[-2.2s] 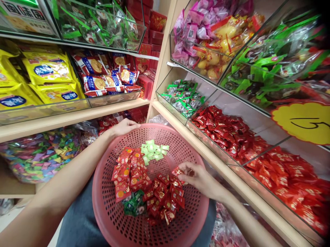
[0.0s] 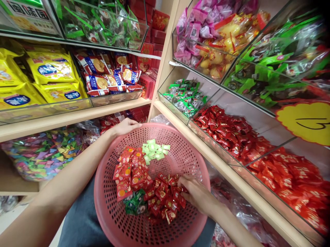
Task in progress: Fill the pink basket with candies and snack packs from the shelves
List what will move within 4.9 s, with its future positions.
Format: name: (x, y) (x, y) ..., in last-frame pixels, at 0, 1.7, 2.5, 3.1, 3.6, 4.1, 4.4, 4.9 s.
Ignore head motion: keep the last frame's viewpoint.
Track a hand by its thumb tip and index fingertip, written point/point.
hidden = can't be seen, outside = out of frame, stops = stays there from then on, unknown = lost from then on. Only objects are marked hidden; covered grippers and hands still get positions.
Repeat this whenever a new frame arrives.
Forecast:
red and gold wrapped candy: hidden hidden (230, 138) (237, 135) (198, 163) (187, 186) (183, 195) (184, 198)
right hand: (187, 193)/(181, 190) (223, 137)/(230, 134) (227, 139)/(229, 138) (233, 134)/(234, 127) (198, 167)/(193, 159) unknown

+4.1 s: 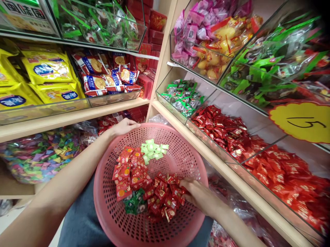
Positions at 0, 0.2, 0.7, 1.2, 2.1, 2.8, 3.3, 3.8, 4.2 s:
red and gold wrapped candy: (186, 184) (182, 193) (183, 196) (186, 197) (186, 197) (186, 197) (186, 197) hidden hidden
red and gold wrapped candy: hidden hidden hidden hidden hidden (230, 139) (210, 142) (180, 193) (181, 200)

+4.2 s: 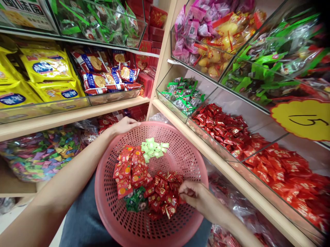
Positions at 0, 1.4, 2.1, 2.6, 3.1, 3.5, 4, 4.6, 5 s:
pink plastic basket: (152, 183) hidden (151, 183) (151, 183) (150, 183) (145, 175) (132, 179) (137, 166) (135, 165)
red and gold wrapped candy: (182, 198) (186, 193) (186, 193) hidden hidden hidden hidden hidden hidden
red and gold wrapped candy: hidden (233, 148) (245, 151) (183, 202) (182, 195) (182, 195) (182, 195) hidden hidden
right hand: (182, 194)/(181, 198) (235, 145)/(237, 152) (245, 152)/(241, 153) (188, 199)/(183, 203) (193, 190)/(187, 189) (200, 176)/(204, 163) (186, 167)/(187, 153) (182, 163)/(184, 151) unknown

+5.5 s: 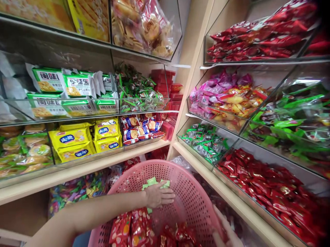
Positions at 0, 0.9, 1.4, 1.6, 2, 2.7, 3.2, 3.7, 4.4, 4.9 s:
pink plastic basket: (156, 220) (138, 221) (135, 218) (129, 220) (132, 225) (126, 224) (121, 210) (125, 185) (127, 205) (122, 221)
clear snack pack with green ends: hidden hidden hidden hidden hidden hidden hidden (149, 89) (133, 119) (146, 188)
left hand: (165, 205)/(176, 202) (140, 202)/(152, 182) (109, 201)/(117, 179) (75, 205)/(77, 189) (66, 217)/(73, 200) outside (100, 174)/(109, 174) (102, 177)/(109, 176) stops
right hand: (213, 224)/(213, 207) (188, 204)/(189, 188) (177, 194)/(177, 180) (173, 191)/(174, 179) (171, 190)/(169, 180) (164, 182)/(160, 174) (164, 181)/(161, 171) (154, 88)/(160, 92) (147, 117)/(147, 119) (150, 181)/(150, 186)

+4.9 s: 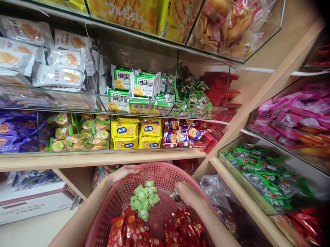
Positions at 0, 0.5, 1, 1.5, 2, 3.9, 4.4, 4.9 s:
pink plastic basket: (152, 220) (151, 213) (155, 193) (154, 191) (155, 209) (154, 219) (157, 197) (156, 196)
clear snack pack with green ends: hidden hidden hidden (207, 100) (210, 120) (170, 207) stops
right hand: (179, 190)/(178, 194) (180, 190)/(178, 191) (212, 100)/(213, 102) (212, 99)/(214, 99) (218, 118)/(215, 122) (195, 212)/(189, 212) (216, 98)/(212, 98) (204, 98)/(204, 100)

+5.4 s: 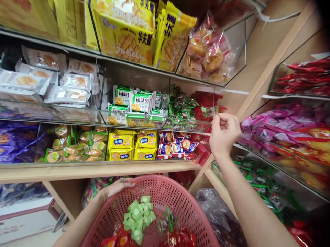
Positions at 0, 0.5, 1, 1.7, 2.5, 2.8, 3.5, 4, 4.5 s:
pink plastic basket: (147, 226) (146, 243) (147, 233) (151, 219) (150, 232) (150, 241) (147, 235) (153, 216) (153, 217)
clear snack pack with green ends: (209, 111) (178, 205) (176, 223) (176, 223) (176, 223) (176, 223) hidden hidden hidden
clear snack pack with green ends: hidden hidden hidden hidden (188, 117) (207, 112) (173, 212) (181, 216) (181, 216)
right hand: (218, 118)/(216, 116) (181, 200)/(180, 206) (181, 194)/(176, 195) (182, 117)/(191, 115) (189, 116)/(195, 116) (203, 114)/(209, 105) (181, 214)/(170, 205) (188, 109)/(193, 104) (182, 115)/(191, 104)

